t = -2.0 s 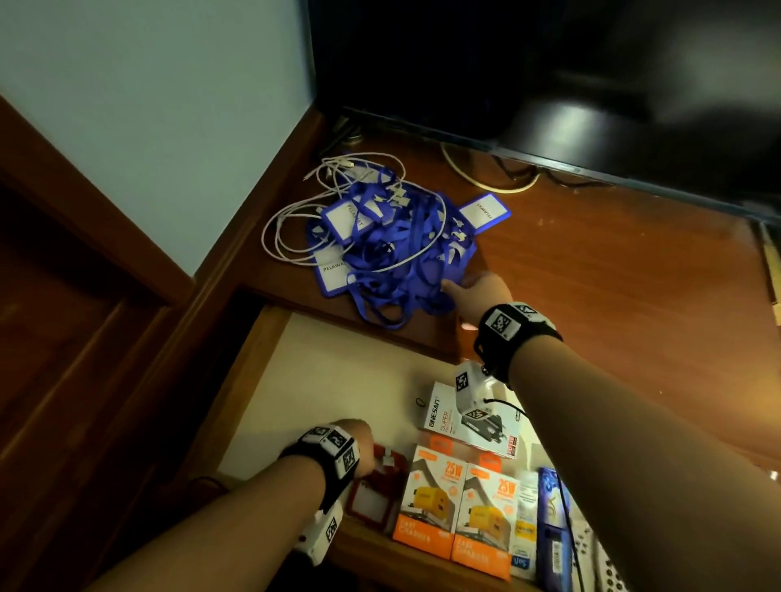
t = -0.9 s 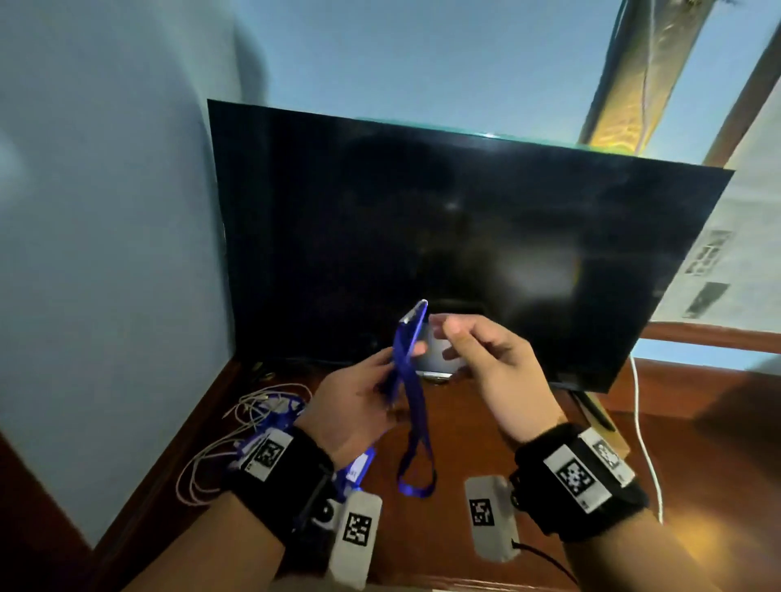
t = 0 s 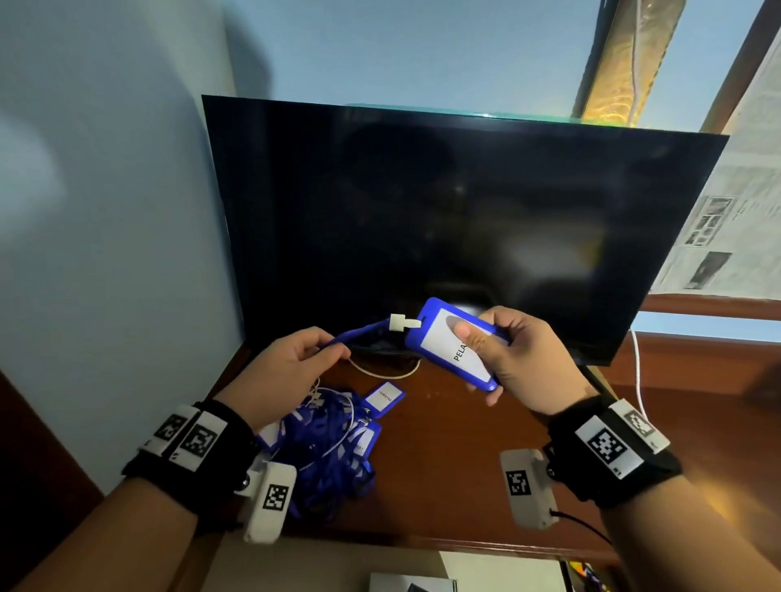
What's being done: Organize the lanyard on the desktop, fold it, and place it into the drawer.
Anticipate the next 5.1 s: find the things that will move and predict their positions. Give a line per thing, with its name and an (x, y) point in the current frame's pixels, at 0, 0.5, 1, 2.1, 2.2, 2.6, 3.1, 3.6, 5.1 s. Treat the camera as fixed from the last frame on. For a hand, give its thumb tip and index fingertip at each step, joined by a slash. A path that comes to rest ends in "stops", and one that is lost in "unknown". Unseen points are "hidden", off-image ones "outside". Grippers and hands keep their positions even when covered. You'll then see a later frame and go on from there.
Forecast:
blue badge holder with lanyard: (456, 344) (407, 392) (474, 306) (369, 443) (341, 485) (323, 488) (301, 524) outside outside
left hand: (340, 344)/(351, 354) (419, 328)/(389, 346) (398, 371)/(373, 409) (366, 433)/(355, 432) (353, 447)/(341, 439) (316, 467)/(324, 444) (308, 508)/(317, 493) outside outside
right hand: (460, 328)/(467, 341) (412, 381)/(413, 366) (485, 321)/(488, 303) (384, 436)/(380, 418) (368, 474)/(357, 457) (355, 491)/(363, 479) (319, 540)/(326, 571) outside/(364, 587) (400, 426)/(405, 428)

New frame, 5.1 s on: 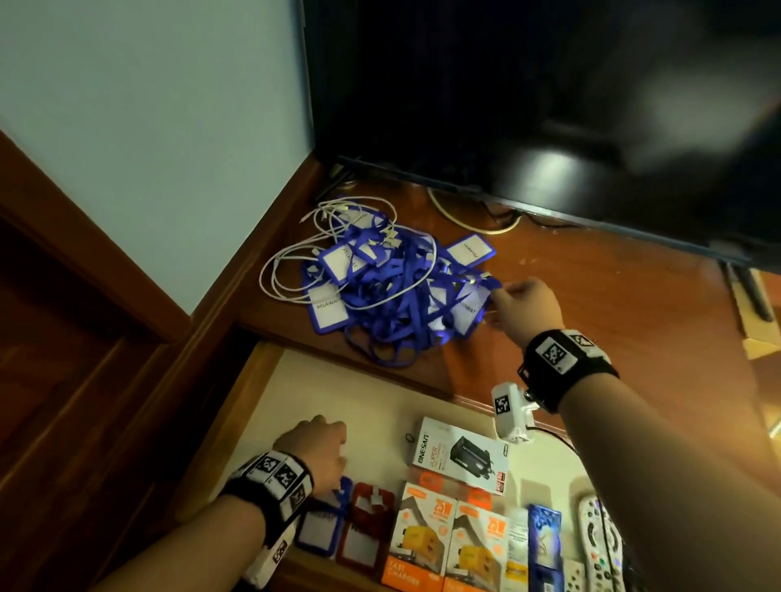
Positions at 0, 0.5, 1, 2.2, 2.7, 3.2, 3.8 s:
blue badge holder with lanyard: (469, 308) (574, 262) outside (700, 258) outside (556, 307) (484, 383)
left hand: (348, 458)/(347, 438) (492, 294)/(474, 235) (612, 95)/(596, 138) outside/(748, 55) (701, 327)/(612, 363) (593, 117)/(545, 153) (519, 349)/(490, 336)
right hand: (493, 292)/(497, 296) (598, 225)/(609, 224) outside outside outside (645, 308)/(628, 283) (513, 360)/(505, 346)

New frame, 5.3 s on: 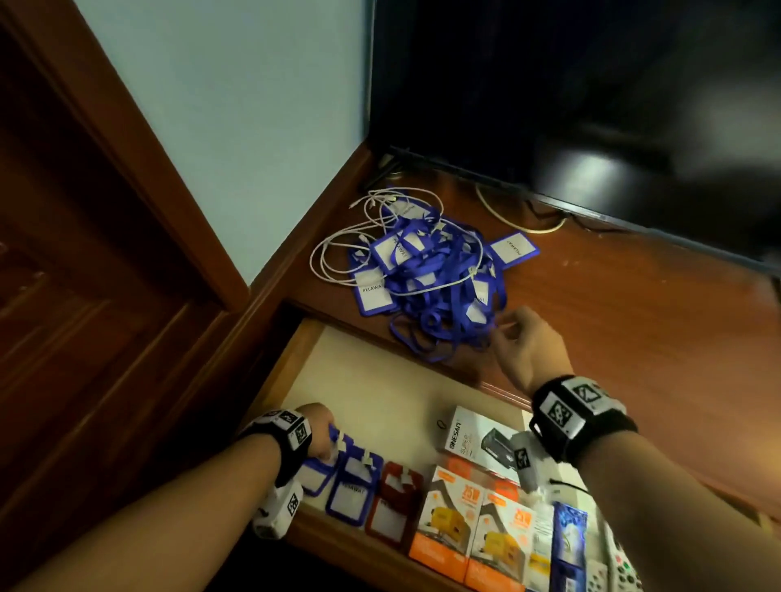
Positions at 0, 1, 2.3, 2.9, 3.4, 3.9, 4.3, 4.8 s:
blue badge holder with lanyard: hidden hidden (594, 278) outside outside outside outside outside
left hand: (329, 457)/(325, 445) (333, 465)/(322, 437) (562, 279)/(568, 246) (671, 225)/(700, 181) outside unknown
right hand: (494, 331)/(495, 325) (480, 294)/(495, 315) (616, 252)/(618, 247) outside outside outside outside outside

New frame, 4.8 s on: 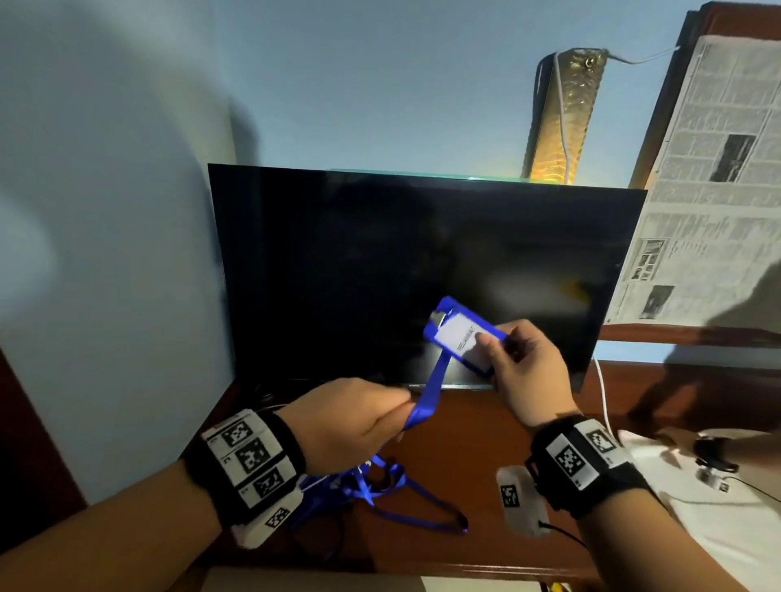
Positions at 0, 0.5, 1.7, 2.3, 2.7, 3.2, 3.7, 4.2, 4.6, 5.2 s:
blue badge holder with lanyard: (466, 336) (369, 443) (309, 512) outside outside outside outside outside outside hidden
left hand: (411, 407)/(391, 433) (367, 356)/(340, 373) (307, 507)/(322, 487) outside outside outside outside (287, 512)/(283, 523) (333, 441)/(322, 414) (398, 424)/(402, 379)
right hand: (485, 335)/(492, 343) (401, 438)/(398, 435) (346, 511)/(354, 517) outside (375, 557)/(377, 566) (349, 485)/(345, 477) (341, 461)/(351, 468) (352, 455)/(356, 464) (365, 389)/(367, 395) (414, 309)/(417, 314)

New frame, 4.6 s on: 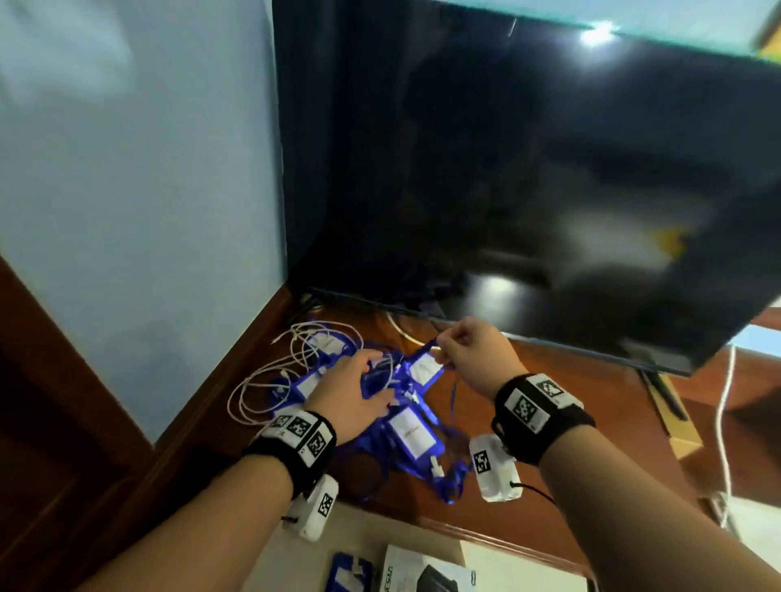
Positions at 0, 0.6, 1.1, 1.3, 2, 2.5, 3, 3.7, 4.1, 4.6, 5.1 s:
blue badge holder with lanyard: hidden (555, 423) (560, 351) (558, 341) (596, 348) (607, 383) (536, 380) (527, 355) (602, 341) (513, 393) (529, 435)
left hand: (392, 390)/(381, 354) (482, 394)/(495, 337) (560, 260)/(577, 283) (535, 229)/(561, 242) (422, 352)/(461, 266) (451, 335)/(445, 331) (562, 330)/(539, 330) (468, 347)/(463, 355) (541, 380)/(509, 417) (463, 349)/(441, 361) (531, 432)/(500, 437)
right hand: (442, 338)/(444, 346) (565, 252)/(567, 260) (657, 238)/(679, 211) (554, 323)/(577, 327) (579, 373)/(603, 354) (582, 401)/(599, 361) (525, 362)/(524, 358) (549, 367)/(562, 363) (592, 334)/(612, 344) (538, 407)/(552, 410) (512, 414)/(523, 417)

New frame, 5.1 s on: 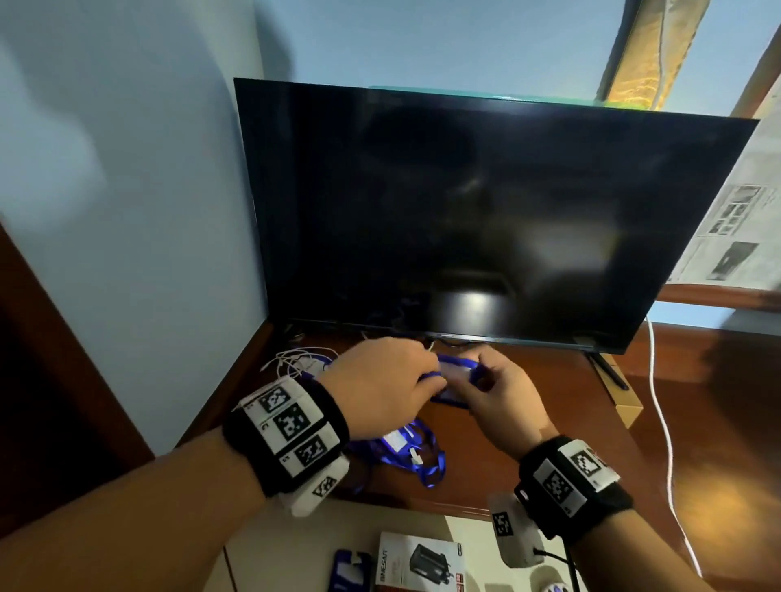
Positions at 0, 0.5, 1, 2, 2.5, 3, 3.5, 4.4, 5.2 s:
blue badge holder with lanyard: (449, 378) (407, 402) (344, 460) (307, 572) (310, 578) (308, 567) (308, 567) hidden hidden
blue badge holder with lanyard: (397, 441) (397, 441) (397, 441) (397, 441) (397, 441) (396, 423) (401, 388) (450, 281) (506, 297)
left hand: (448, 374)/(431, 385) (392, 391)/(401, 372) (328, 463)/(346, 449) (302, 570)/(297, 577) (304, 568)/(290, 565) (317, 525)/(289, 549) (403, 398)/(400, 384) (402, 310)/(397, 288) (492, 289)/(474, 315)
right hand: (447, 375)/(454, 375) (428, 409)/(435, 398) (354, 470)/(353, 494) (399, 446)/(397, 444) (387, 449)/(411, 424) (408, 425)/(414, 412) (416, 389)/(417, 381) (463, 271)/(458, 279) (506, 305)/(516, 297)

